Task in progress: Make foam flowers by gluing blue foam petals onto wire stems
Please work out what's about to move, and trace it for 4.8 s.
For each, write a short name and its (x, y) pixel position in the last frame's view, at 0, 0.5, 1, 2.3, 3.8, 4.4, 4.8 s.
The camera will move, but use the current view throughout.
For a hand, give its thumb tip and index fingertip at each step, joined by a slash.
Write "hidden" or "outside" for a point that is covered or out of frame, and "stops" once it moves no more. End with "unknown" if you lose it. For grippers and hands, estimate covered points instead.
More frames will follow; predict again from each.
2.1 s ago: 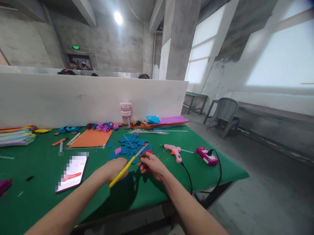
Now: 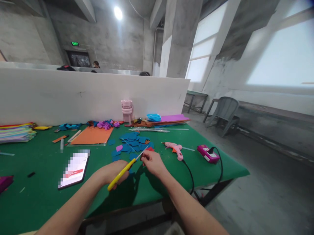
yellow and red scissors: (128, 167) (130, 167) (132, 167) (94, 136) stops
bunch of short wire stems: (133, 150) (135, 150) (142, 156) (152, 141) (173, 159) (173, 159) hidden
left hand: (124, 178)/(124, 180) (125, 174)/(127, 175) (126, 176)/(128, 176) (91, 136)/(92, 135) (153, 143)/(154, 144) (151, 133)/(151, 130) (145, 128)/(147, 127)
right hand: (143, 159)/(142, 162) (144, 158)/(142, 158) (143, 158)/(142, 161) (153, 144)/(150, 145) (167, 142)/(167, 147) (164, 148)/(163, 153) (151, 153)/(151, 156)

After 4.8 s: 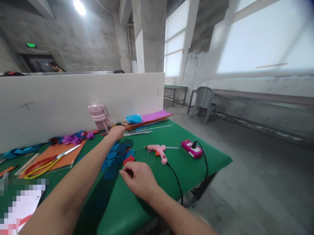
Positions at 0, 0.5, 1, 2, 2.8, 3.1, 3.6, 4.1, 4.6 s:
yellow and red scissors: (52, 162) (52, 162) (55, 160) (40, 166) (50, 160) (23, 174) (57, 222) (63, 225) (70, 229)
long thin wire stem: hidden (116, 161) (120, 163) (131, 152) (116, 163) (117, 167) (109, 170) (86, 179) (89, 185)
left hand: (122, 135)/(124, 134) (109, 193)/(111, 190) (59, 157)/(58, 159) (72, 163)/(80, 159) (50, 160)/(46, 160) (50, 178)/(47, 163) (71, 211)/(75, 185) unknown
right hand: (122, 171)/(124, 176) (113, 162)/(107, 165) (118, 158)/(115, 163) (129, 152)/(128, 152) (114, 163)/(114, 166) (115, 168)/(113, 166) (108, 176)/(113, 174) (96, 189)/(98, 189) (96, 190)/(97, 190)

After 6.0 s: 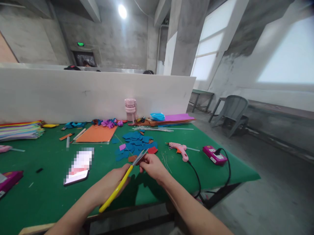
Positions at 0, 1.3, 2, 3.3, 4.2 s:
yellow and red scissors: (127, 175) (126, 177) (127, 178) (117, 182) (118, 202)
left hand: (131, 177)/(133, 176) (131, 177)/(131, 179) (130, 179)/(131, 180) (118, 189)/(119, 190) (115, 211)/(121, 206)
right hand: (140, 165)/(133, 164) (140, 166)/(133, 166) (141, 167)/(133, 166) (150, 155)/(146, 153) (135, 169)/(131, 169)

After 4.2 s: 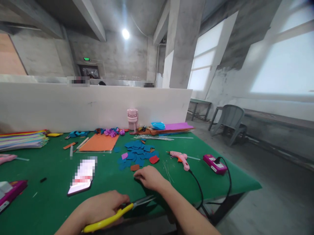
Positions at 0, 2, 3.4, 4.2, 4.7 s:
yellow and red scissors: (123, 211) (99, 144) stops
right hand: (138, 178)/(134, 178) (154, 161)/(152, 162) (161, 174)/(163, 169) (162, 169)/(164, 170) (159, 164)/(166, 164)

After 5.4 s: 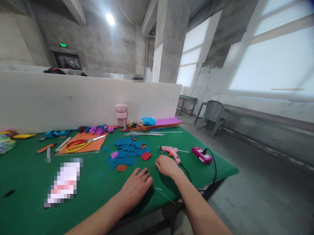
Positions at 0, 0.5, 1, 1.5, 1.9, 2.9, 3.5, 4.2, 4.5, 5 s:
bunch of short wire stems: (161, 192) (161, 192) (161, 192) (161, 192) (161, 192) (161, 192) (161, 192) (149, 177) (146, 175) (138, 165)
left hand: (146, 184)/(150, 181) (148, 185)/(149, 184) (144, 188)/(146, 185) (145, 187)/(144, 186) (145, 188)/(144, 187) (136, 180)/(138, 181) (124, 173)/(126, 176) (137, 185)/(135, 189) (133, 187)/(135, 190) (130, 185)/(132, 187)
right hand: (159, 163)/(159, 165) (156, 164)/(156, 158) (157, 165)/(158, 163) (159, 167)/(156, 166) (162, 166)/(157, 165) (158, 163)/(156, 163) (157, 170)/(155, 172) (158, 173)/(156, 174) (158, 174)/(155, 173) (150, 167)/(148, 167)

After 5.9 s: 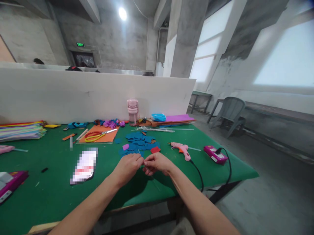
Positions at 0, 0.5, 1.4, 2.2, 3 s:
bunch of short wire stems: (143, 161) (141, 150) (140, 158) (141, 160) (135, 158)
left hand: (139, 164)/(140, 166) (138, 150)/(140, 148) (141, 157)/(143, 157) (142, 158)/(143, 162) (138, 154)/(138, 156)
right hand: (142, 163)/(144, 166) (143, 153)/(142, 155) (140, 161)/(137, 164) (142, 165)/(138, 168) (140, 168)/(137, 171)

